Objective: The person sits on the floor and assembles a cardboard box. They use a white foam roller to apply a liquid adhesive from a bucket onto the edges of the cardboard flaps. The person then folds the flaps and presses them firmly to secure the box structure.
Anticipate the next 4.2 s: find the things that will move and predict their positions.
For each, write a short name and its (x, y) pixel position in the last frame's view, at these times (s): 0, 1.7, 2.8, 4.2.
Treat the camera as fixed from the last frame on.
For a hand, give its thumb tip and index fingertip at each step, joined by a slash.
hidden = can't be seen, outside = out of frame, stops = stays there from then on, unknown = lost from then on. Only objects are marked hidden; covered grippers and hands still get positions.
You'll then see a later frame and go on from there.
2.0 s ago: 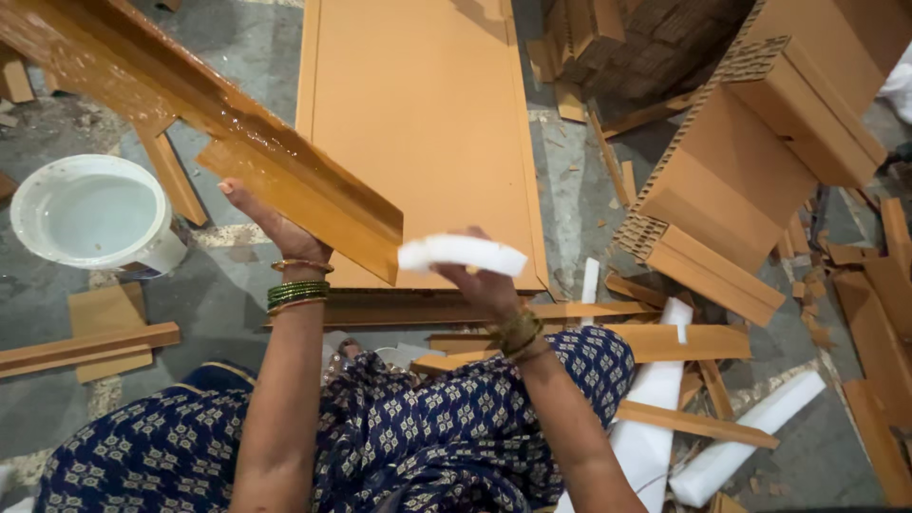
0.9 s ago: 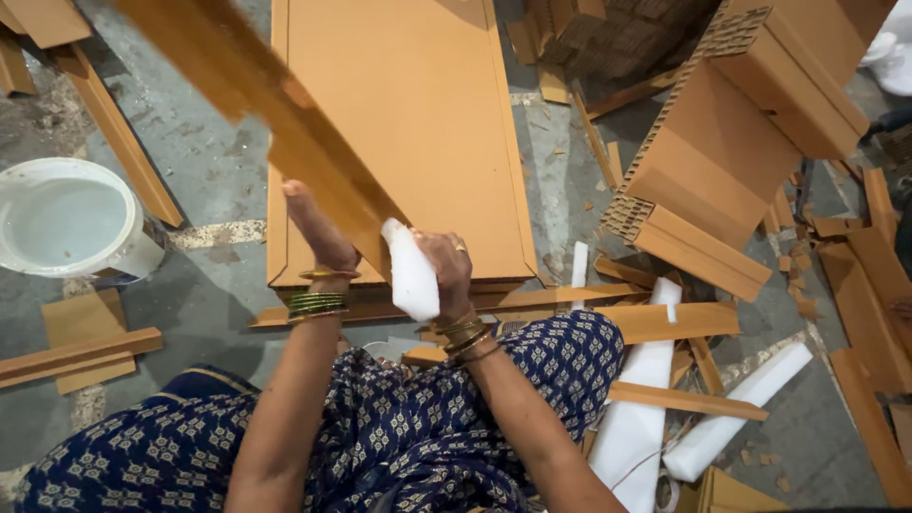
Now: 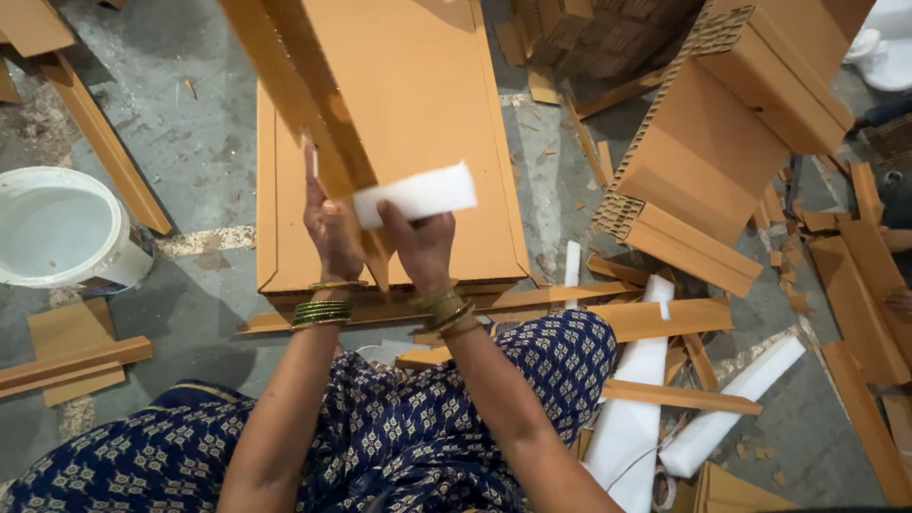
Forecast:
notched cardboard angle strip: (311, 107) (364, 92) (408, 104) (346, 57)
white foam applicator: (416, 195) hidden outside (396, 219)
left hand: (332, 204)/(308, 150) (344, 171)/(361, 146) (390, 190)/(393, 145) (295, 72)/(336, 70)
right hand: (381, 204)/(390, 206) outside outside (392, 206)/(383, 182)

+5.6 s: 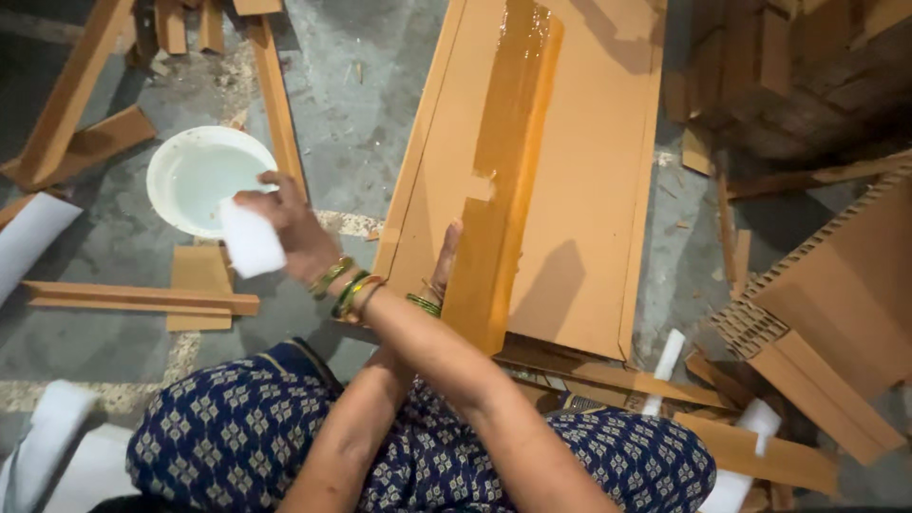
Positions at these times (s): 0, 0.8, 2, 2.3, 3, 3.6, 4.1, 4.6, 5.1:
notched cardboard angle strip: (509, 171) (521, 170) (573, 234) (575, 229) (572, 203) (584, 213) (545, 164) (498, 132) (525, 151)
white foam applicator: (251, 238) (248, 214) (620, 278) (587, 289) (592, 288) (639, 200) (517, 294) (587, 341) (584, 351)
left hand: (450, 232)/(503, 234) (460, 230)/(517, 244) (511, 252)/(541, 271) (518, 257)/(545, 268) (505, 228)/(533, 245) (534, 250)/(550, 231) (491, 207)/(521, 217) (446, 162)/(504, 146) (481, 176)/(526, 182)
right hand: (246, 245)/(240, 199) (258, 230)/(263, 191) (607, 267)/(633, 256) (580, 276)/(595, 262) (571, 278)/(595, 270) (619, 212)/(656, 206) (530, 296)/(546, 273) (558, 345)/(572, 325) (550, 366)/(567, 340)

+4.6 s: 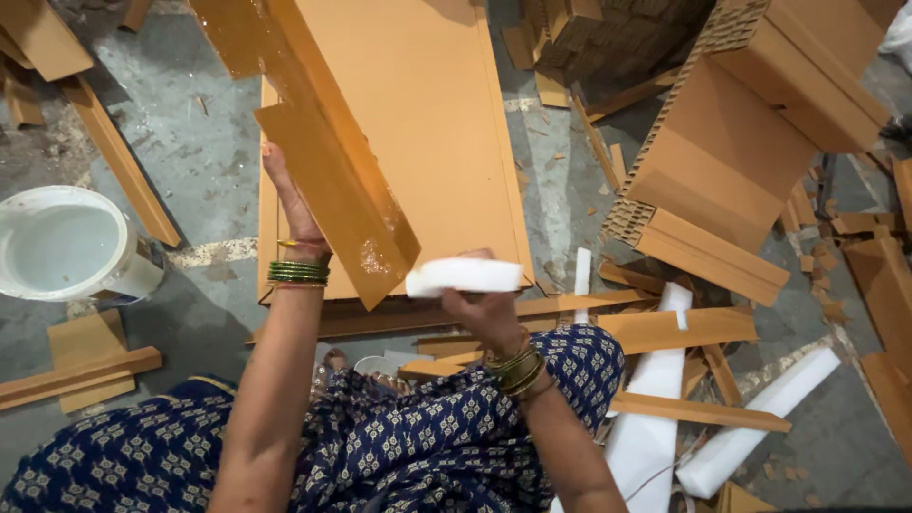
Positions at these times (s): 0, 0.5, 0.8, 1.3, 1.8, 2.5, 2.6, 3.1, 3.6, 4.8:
notched cardboard angle strip: (306, 114) (342, 126) (424, 194) (422, 260) (392, 288) (378, 303) (377, 303) (371, 300) (350, 331) (368, 317)
white foam applicator: (465, 276) (460, 283) (539, 239) (524, 200) (577, 150) (533, 181) (524, 181) (448, 192) (151, 195) (171, 253)
left hand: (263, 155)/(322, 127) (308, 160)/(360, 155) (382, 206)/(423, 222) (392, 267)/(418, 288) (326, 283)/(370, 285) (334, 273)/(381, 281) (334, 270)/(382, 277) (327, 271)/(374, 283) (326, 317)/(375, 336) (305, 299)/(350, 333)
right hand: (441, 289)/(447, 267) (433, 308)/(440, 280) (506, 241)/(541, 211) (496, 192)/(515, 179) (546, 152)/(553, 139) (508, 181)/(526, 161) (490, 193)/(505, 168) (419, 215)/(426, 195) (153, 222)/(161, 210) (178, 289)/(208, 241)

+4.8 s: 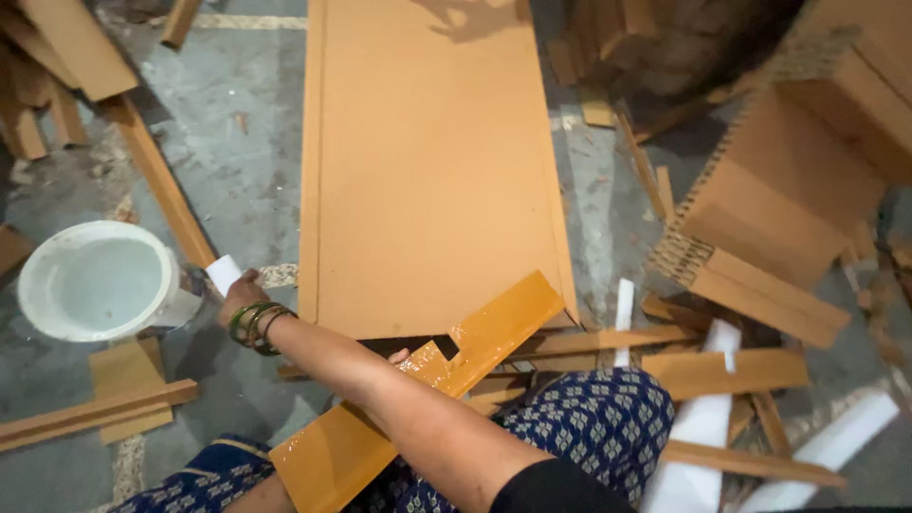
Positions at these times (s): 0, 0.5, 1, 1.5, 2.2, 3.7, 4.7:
notched cardboard angle strip: (435, 378) (437, 377) (473, 384) (494, 349) (487, 308) (460, 317) (465, 336)
white foam applicator: (228, 278) (261, 310) stops
left hand: (373, 355)/(414, 392) (387, 343)/(430, 387) (428, 335)/(478, 378) (431, 330)/(484, 353) (215, 349)/(272, 272) (406, 362)/(375, 329) (459, 380)/(440, 316)
right hand: (230, 312)/(262, 264) (323, 288)/(307, 265) (668, 335)/(631, 295) (706, 322)/(657, 280) (685, 313)/(645, 281) (617, 321)/(595, 314) (623, 326)/(598, 321)

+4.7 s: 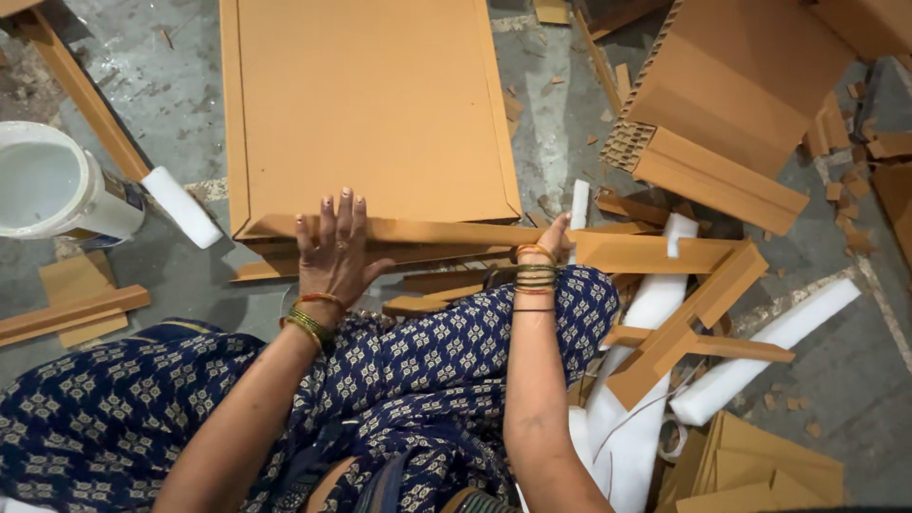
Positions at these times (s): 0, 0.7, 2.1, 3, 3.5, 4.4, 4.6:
notched cardboard angle strip: (406, 231) (415, 233) (411, 234) (460, 182) (451, 191) (434, 194) (419, 195)
long cardboard angle strip: (420, 254) (420, 254) (420, 254) (426, 253) (420, 274) (407, 276) (407, 276)
left hand: (394, 266)/(362, 200) (367, 251)/(353, 230) (346, 216)/(265, 162) (422, 282)/(425, 254) (441, 280)/(443, 250) (380, 236)/(377, 238) (335, 231)/(335, 248)
right hand: (572, 211)/(552, 214) (576, 209)/(565, 236) (570, 197)/(561, 232) (653, 178)/(628, 179) (649, 198)/(626, 195) (620, 196)/(595, 196) (601, 187)/(576, 191)

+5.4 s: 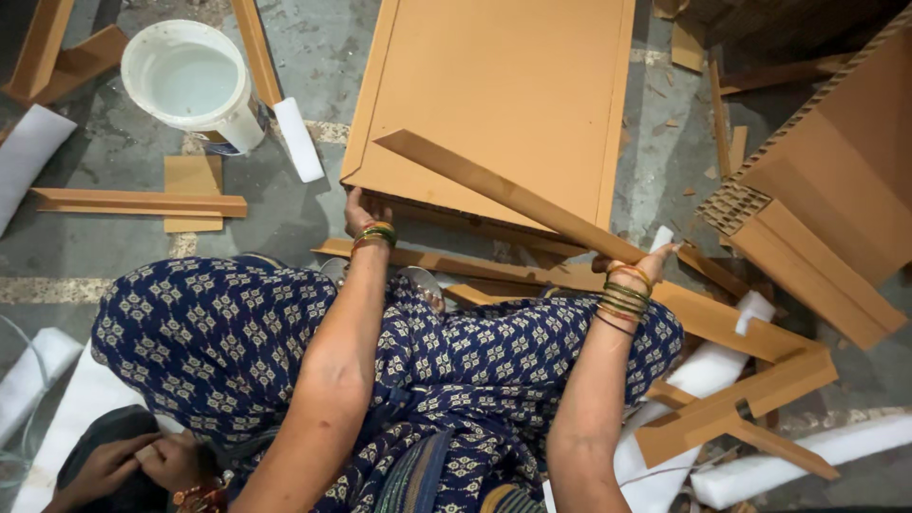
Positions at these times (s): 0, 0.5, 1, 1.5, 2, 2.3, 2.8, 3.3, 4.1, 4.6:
notched cardboard angle strip: (513, 197) (521, 181) (541, 194) (531, 193) (503, 196) (497, 207) (499, 204) (503, 197) (511, 209) (527, 204)
large edged cardboard panel: (502, 64) (507, 70) (509, 64) (521, 60) (518, 71) (518, 76) (519, 79) (543, 78) (535, 80) (531, 79)
left hand: (355, 185)/(363, 189) (358, 190)/(369, 178) (450, 212)/(456, 211) (452, 219)/(453, 213) (448, 216)/(457, 213) (448, 207)/(454, 212) (374, 206)/(410, 194) (352, 170)/(392, 166) (376, 151)/(377, 144) (357, 147)/(360, 145)
right hand: (684, 243)/(648, 241) (696, 238)/(665, 238) (720, 273)/(693, 256) (714, 268)/(687, 253) (701, 257)/(674, 246) (690, 256)/(652, 250) (688, 250)/(651, 245) (693, 250)/(656, 257) (689, 251)/(654, 248) (736, 252)/(680, 232)

